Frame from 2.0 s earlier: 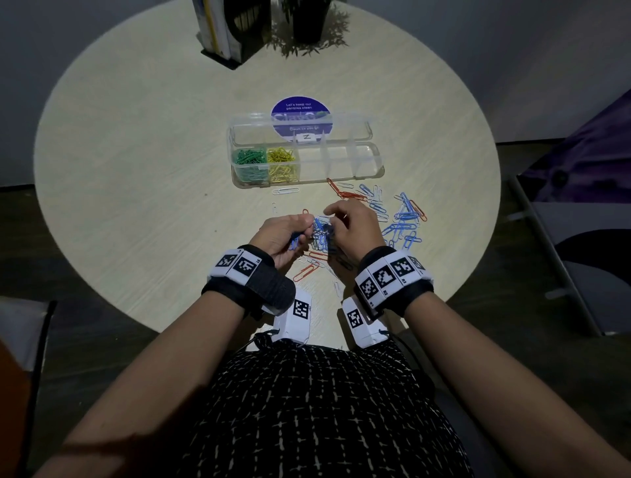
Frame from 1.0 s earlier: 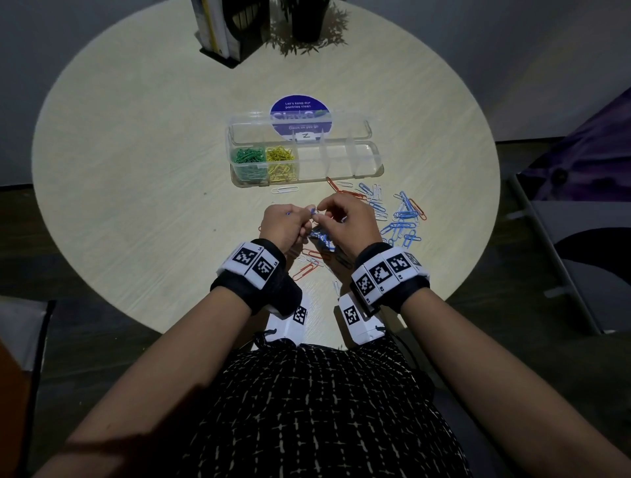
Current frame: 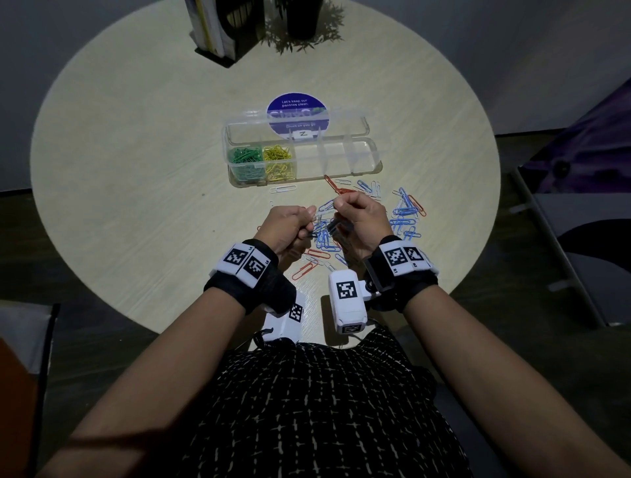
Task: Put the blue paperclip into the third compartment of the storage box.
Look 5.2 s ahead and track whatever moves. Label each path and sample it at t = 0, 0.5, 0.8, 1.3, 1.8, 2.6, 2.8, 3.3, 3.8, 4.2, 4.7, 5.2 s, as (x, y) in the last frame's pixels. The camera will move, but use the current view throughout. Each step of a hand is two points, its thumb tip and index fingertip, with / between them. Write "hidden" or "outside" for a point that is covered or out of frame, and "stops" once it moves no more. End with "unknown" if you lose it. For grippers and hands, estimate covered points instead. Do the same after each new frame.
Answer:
bunch of blue paperclips: hidden (294, 214) (290, 214) (290, 212) (286, 210) (287, 206) (289, 203) (279, 223) (269, 241) (240, 249) (241, 254) (270, 253)
left hand: (313, 206)/(309, 224) (311, 208)/(309, 224) (308, 206)/(307, 224) (308, 208)/(311, 217) (305, 207)/(309, 210) (307, 198)/(310, 201) (306, 195)/(310, 198) (292, 197)/(295, 205) (270, 212)/(271, 223) (240, 226)/(241, 234) (238, 234)/(250, 235) (270, 233)/(277, 233)
right hand: (334, 205)/(337, 206) (327, 211)/(328, 212) (325, 212)/(323, 212) (330, 210)/(327, 210) (333, 212)/(330, 210) (327, 207)/(326, 209) (330, 208)/(332, 210) (336, 215)/(333, 222) (304, 214)/(309, 224) (296, 235)/(291, 237) (291, 267)/(284, 260) (280, 225)/(277, 222)

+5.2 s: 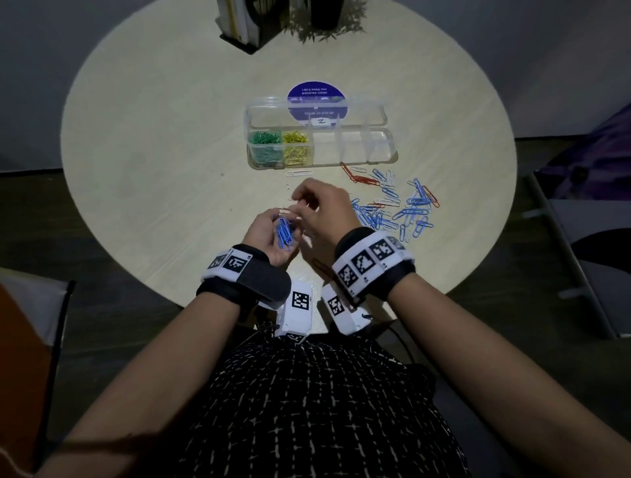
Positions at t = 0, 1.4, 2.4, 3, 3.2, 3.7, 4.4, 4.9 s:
bunch of blue paperclips: (284, 233) (301, 215) (301, 212) (284, 211) (285, 210) hidden hidden hidden
left hand: (284, 214)/(292, 212) (294, 194)/(317, 196) (297, 190)/(321, 193) (279, 184)/(286, 196) (274, 186)/(297, 192) (291, 158)/(295, 174) (333, 102)/(329, 124) (339, 92)/(343, 105)
right hand: (296, 205)/(293, 202) (318, 193)/(313, 192) (325, 201)/(322, 198) (326, 222)/(323, 219) (330, 216)/(327, 215) (345, 185)/(343, 187) (369, 207)/(361, 195) (378, 173)/(381, 173)

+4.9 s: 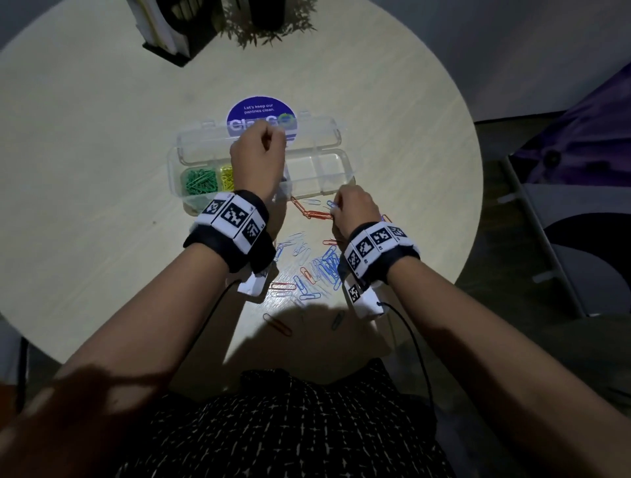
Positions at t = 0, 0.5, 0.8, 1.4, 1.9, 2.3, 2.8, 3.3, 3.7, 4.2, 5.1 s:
bunch of blue paperclips: hidden hidden hidden hidden (279, 268) (262, 264) (233, 270) (233, 287) (259, 288) (262, 282) (290, 258)
left hand: (275, 127)/(283, 142) (279, 244)/(271, 238) (272, 255)/(273, 247) (280, 238)/(290, 235) (270, 240)/(291, 252) (268, 243)/(265, 258) (242, 252)/(236, 266) (232, 264)/(235, 273) (252, 263)/(268, 270) (270, 264)/(270, 272) (299, 238)/(294, 262)
right hand: (335, 204)/(338, 202) (327, 219)/(322, 220) (340, 237)/(333, 234) (332, 266)/(333, 263) (317, 252)/(315, 254) (329, 261)/(328, 261) (298, 281)/(295, 274) (299, 285)/(298, 279) (285, 271)/(284, 264) (318, 295)/(314, 293) (386, 232)/(376, 227)

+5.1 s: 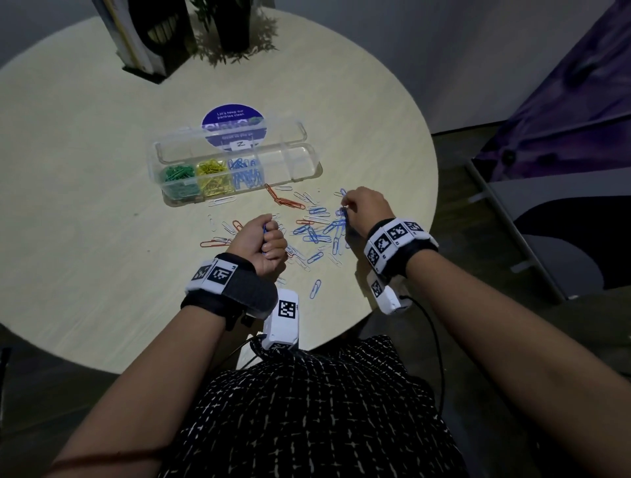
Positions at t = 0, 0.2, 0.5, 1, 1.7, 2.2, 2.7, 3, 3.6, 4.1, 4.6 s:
bunch of blue paperclips: (264, 231) (264, 227) (260, 236) (280, 236) (277, 238) (270, 242) (272, 241) (275, 238) hidden hidden (245, 171)
left hand: (273, 216)/(266, 228) (271, 212)/(267, 224) (266, 210)/(261, 222) (280, 214)/(293, 217) (279, 218)/(282, 226) (271, 223)/(274, 228) (268, 223)/(286, 222) (268, 216)/(288, 216) (218, 95)/(232, 117) (243, 118)/(250, 135) (315, 217)/(305, 214)
right hand: (352, 206)/(343, 205) (345, 212)/(344, 212) (345, 212)/(343, 211) (331, 202)/(323, 196) (351, 233)/(341, 229) (345, 229)/(338, 228) (335, 225)/(328, 220) (304, 205)/(298, 205) (325, 209)/(323, 213) (352, 198)/(344, 196) (317, 205)/(318, 204)

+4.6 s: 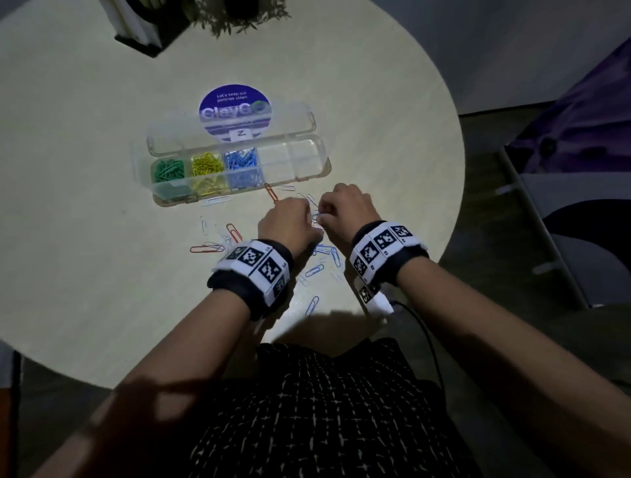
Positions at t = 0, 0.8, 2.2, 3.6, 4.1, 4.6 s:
bunch of blue paperclips: hidden hidden (238, 244) (256, 245) (257, 265) (290, 274)
left hand: (318, 225)/(307, 221) (278, 225)/(286, 217) (240, 226)/(240, 235) (264, 229)/(258, 245) (252, 240)/(258, 251) (284, 246)/(299, 257)
right hand: (321, 211)/(322, 208) (315, 242)/(313, 236) (316, 227)/(310, 226) (324, 265)/(316, 265) (316, 301)/(306, 297) (295, 262)/(300, 253)

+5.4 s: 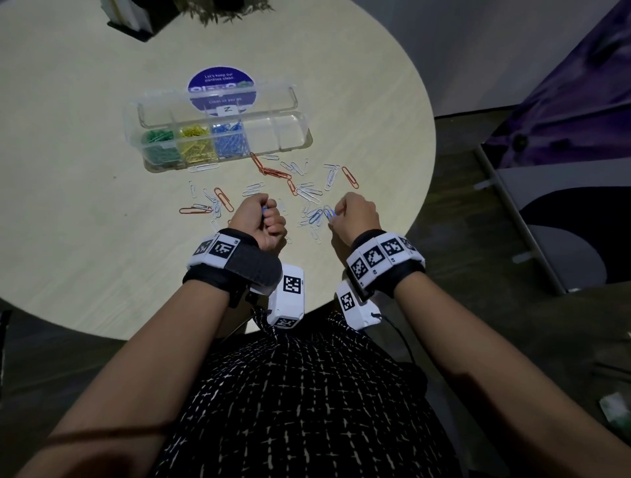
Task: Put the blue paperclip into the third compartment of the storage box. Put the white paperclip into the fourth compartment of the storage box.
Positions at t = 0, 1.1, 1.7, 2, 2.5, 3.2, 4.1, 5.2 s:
bunch of blue paperclips: (263, 211) (229, 222) (237, 195) (234, 181) (230, 160) (225, 132) stops
white paperclip: (204, 167) (204, 167) (204, 167) hidden hidden hidden hidden (125, 212)
left hand: (270, 198)/(267, 204) (226, 203)/(226, 206) (231, 168)/(237, 175) (195, 57)/(225, 85) (224, 83)/(236, 101) (183, 181)/(188, 177) (212, 173)/(213, 163) (135, 203)/(122, 211)
right hand: (337, 217)/(339, 215) (309, 224)/(310, 222) (262, 162)/(264, 170) (302, 172)/(303, 177) (285, 155)/(281, 159) (265, 162)/(264, 162) (247, 198)/(249, 199) (208, 195)/(214, 191)

